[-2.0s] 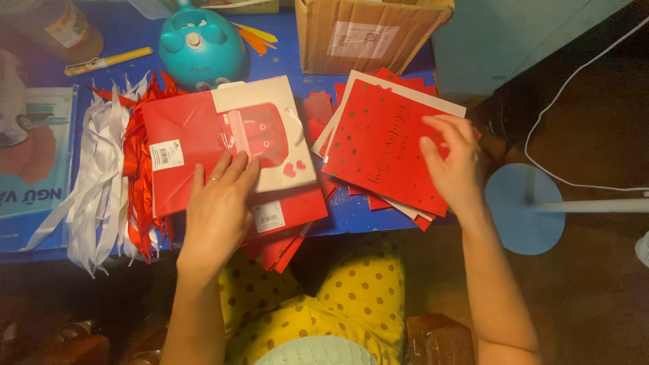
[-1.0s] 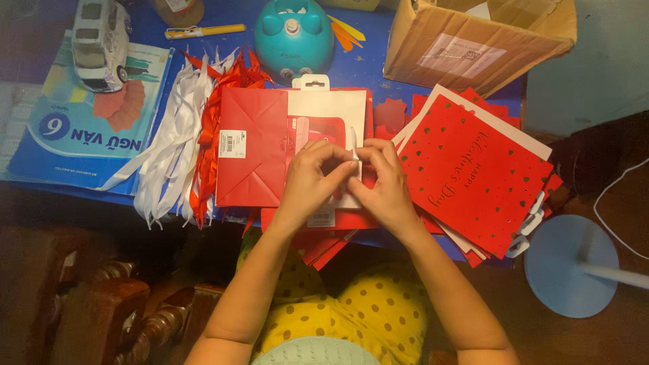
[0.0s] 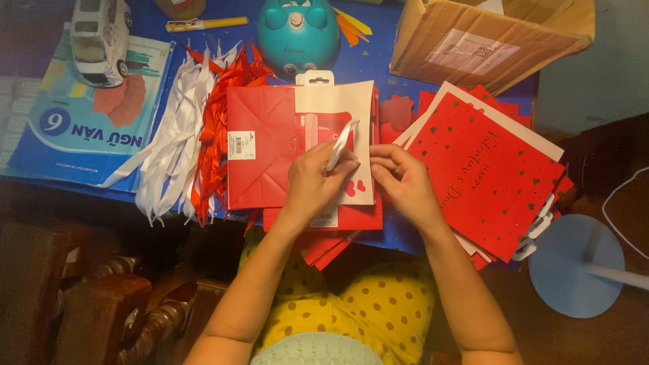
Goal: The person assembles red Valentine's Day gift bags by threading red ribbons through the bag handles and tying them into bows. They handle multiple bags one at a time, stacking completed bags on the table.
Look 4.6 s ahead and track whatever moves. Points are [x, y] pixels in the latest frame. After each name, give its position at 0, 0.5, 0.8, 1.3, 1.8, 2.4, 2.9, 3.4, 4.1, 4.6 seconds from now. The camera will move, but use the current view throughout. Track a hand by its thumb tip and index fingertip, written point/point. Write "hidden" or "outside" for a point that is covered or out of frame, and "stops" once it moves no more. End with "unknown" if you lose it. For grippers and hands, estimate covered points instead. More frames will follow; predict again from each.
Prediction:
white and red "Packed with Love" gift bag: [300, 146] [300, 148] [301, 149] [302, 150] [305, 150] [313, 157] stops
white ribbon handle: [341, 144] [326, 140] [327, 138] [328, 139] [287, 130] [303, 133] [303, 134] [303, 136] [307, 133] [308, 143]
left hand: [354, 164]/[349, 159] [345, 167]/[345, 166] [345, 165]/[347, 141] [339, 159]/[340, 148] [344, 141]/[347, 125] [367, 147]/[366, 143] [368, 152]/[371, 144] [364, 150]/[366, 146] [374, 154]/[377, 144] [375, 152]/[370, 147]
right hand: [372, 167]/[366, 152] [362, 175]/[359, 166] [364, 169]/[362, 166] [367, 167]/[362, 165] [369, 164]/[365, 159] [383, 158]/[384, 144] [380, 158]/[378, 154] [381, 155]/[378, 152] stops

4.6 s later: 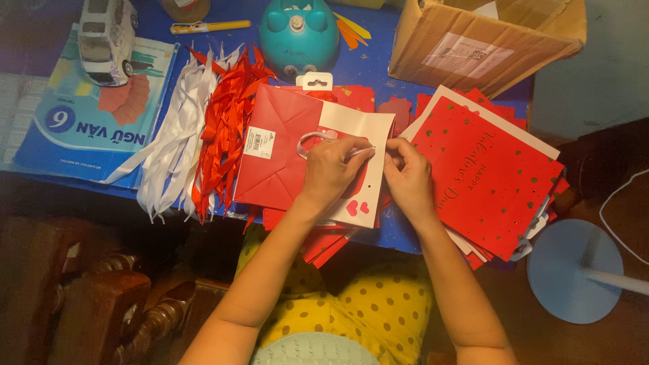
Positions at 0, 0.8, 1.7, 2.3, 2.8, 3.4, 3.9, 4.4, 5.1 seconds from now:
white and red "Packed with Love" gift bag: [313, 156] [320, 152] [323, 148] [328, 147] [303, 133] [302, 133] [300, 144] [303, 144] [313, 143]
white ribbon handle: [307, 140] [308, 160] [195, 73] hidden hidden hidden hidden hidden hidden
white ribbon handle: hidden hidden hidden hidden [351, 163] [353, 161] [363, 160] [353, 148] [351, 134]
left hand: [373, 149]/[367, 144] [311, 147]/[300, 145] [205, 67]/[172, 33] [373, 218]/[383, 219] [358, 172]/[340, 166] [352, 172]/[343, 164] [353, 154]/[366, 159] [339, 186]/[352, 172] [359, 159]/[356, 157]
right hand: [382, 153]/[381, 148] [377, 148]/[380, 148] [380, 141]/[381, 138] [405, 184]/[405, 164] [382, 174]/[368, 171] [351, 189]/[363, 143] [346, 188]/[360, 143] [373, 165]/[387, 129] [374, 166]/[375, 154]

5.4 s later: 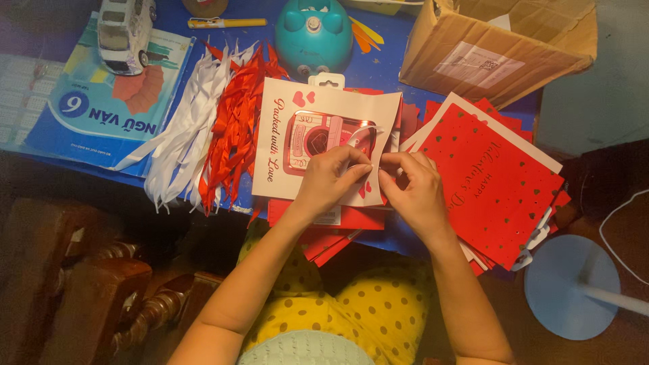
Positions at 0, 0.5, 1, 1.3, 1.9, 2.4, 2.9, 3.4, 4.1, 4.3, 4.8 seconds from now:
white and red "Packed with Love" gift bag: [322, 143] [323, 141] [324, 142] [325, 145] [321, 142] [320, 145] [320, 143] [321, 141] [322, 141] [328, 145] [488, 167]
white ribbon handle: [361, 137] [359, 134] [351, 144] [351, 163] [340, 183] [338, 189] [339, 193] [336, 181] hidden hidden hidden
left hand: [367, 167]/[365, 162] [366, 166]/[365, 162] [353, 148]/[353, 149] [355, 135]/[345, 111] [372, 138]/[372, 134] [372, 147]/[373, 141] [374, 147]/[375, 142] [363, 131]/[364, 125] [239, 69]/[214, 31] [309, 135]/[306, 108] [423, 232]/[439, 209]
right hand: [380, 175]/[383, 160] [384, 167]/[386, 165] [376, 169]/[380, 168] [380, 167]/[382, 165] [385, 161]/[395, 147] [387, 154]/[383, 144] [386, 152]/[382, 150] [391, 143]/[388, 142] [388, 144]/[386, 139] [397, 153]/[394, 144] [579, 168]/[602, 143]

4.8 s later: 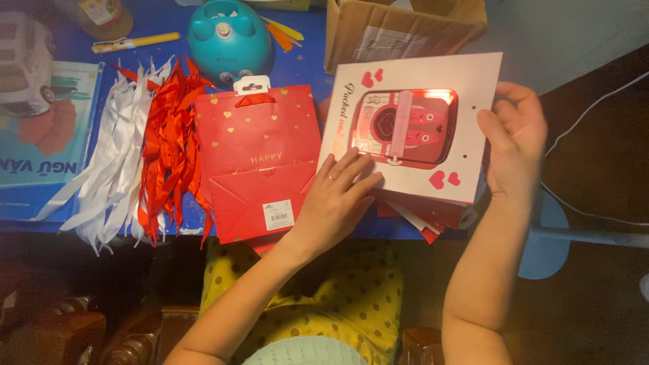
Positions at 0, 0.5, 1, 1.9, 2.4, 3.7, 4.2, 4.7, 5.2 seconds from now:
white and red "Packed with Love" gift bag: [408, 127] [415, 139] [409, 134] stops
red gift bag with gold hearts: [261, 162] [261, 162] [259, 151] [241, 183] [247, 187] [244, 179] [244, 178] [242, 176] [248, 172]
red ribbon handle: [255, 99] [255, 99] [255, 99] [255, 99] [278, 128] [284, 138] [250, 143] [271, 150] [293, 160]
left hand: [370, 200]/[377, 174] [380, 202]/[388, 181] [351, 225]/[333, 158] [280, 283]/[281, 191] [292, 156]/[293, 143] [291, 134]/[287, 133] [278, 144]/[264, 122] [296, 152]/[287, 147] [312, 159]/[303, 156]
right hand: [481, 113]/[494, 88] [435, 127]/[437, 115] [308, 140]/[311, 112] [287, 147]/[314, 133] [307, 159]/[308, 133] [298, 156]/[305, 142] [306, 149]/[303, 140] [310, 136]/[306, 131] [330, 162]/[321, 148]

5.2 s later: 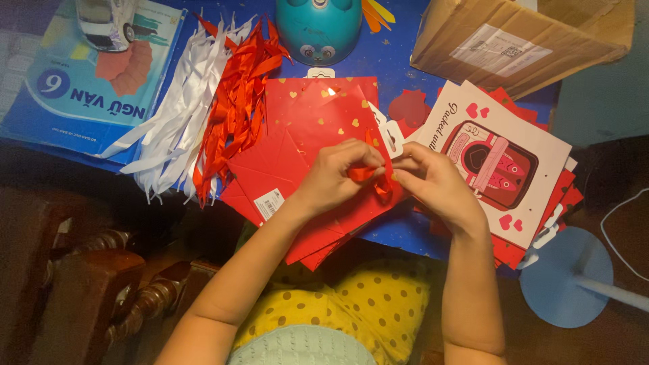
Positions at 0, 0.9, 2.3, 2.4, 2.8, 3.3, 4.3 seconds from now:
red gift bag with gold hearts: [312, 170] [312, 174] [308, 175] [308, 175] [323, 185] stops
red ribbon handle: [373, 179] [367, 183] [338, 142] [336, 144] [346, 159] [347, 164] [342, 152]
left hand: [382, 172]/[373, 167] [369, 180]/[357, 177] [356, 139]/[350, 127] [352, 140]/[349, 132] [359, 156]/[357, 153] [361, 161]/[352, 161] [350, 150]/[342, 154]
right hand: [396, 176]/[388, 159] [389, 171]/[391, 172] [385, 162]/[373, 149] [383, 168]/[367, 157] [381, 161]/[377, 146] [380, 155]/[380, 148] [419, 139]/[391, 144]

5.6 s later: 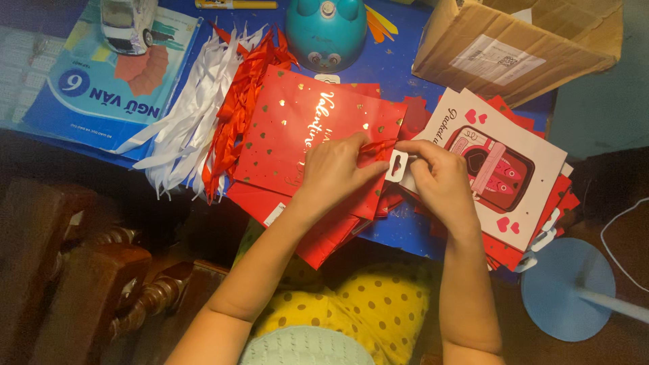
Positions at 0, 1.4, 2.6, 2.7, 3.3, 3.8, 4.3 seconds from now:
red ribbon handle: hidden [316, 147] [338, 176] [340, 177] [341, 186] [339, 178] [347, 179]
red ribbon handle: [377, 148] [364, 143] [342, 123] [345, 124] [332, 124] [330, 126] [310, 124]
left hand: [384, 161]/[363, 151] [344, 133]/[355, 121] [352, 137]/[348, 138] [355, 140]/[350, 141] [367, 164]/[369, 155] [346, 132]/[346, 133] [362, 128]/[368, 113]
right hand: [421, 163]/[403, 148] [371, 182]/[386, 129] [377, 168]/[371, 147] [380, 170]/[374, 150] [382, 164]/[377, 152] [389, 160]/[381, 151] [386, 152]/[381, 132]

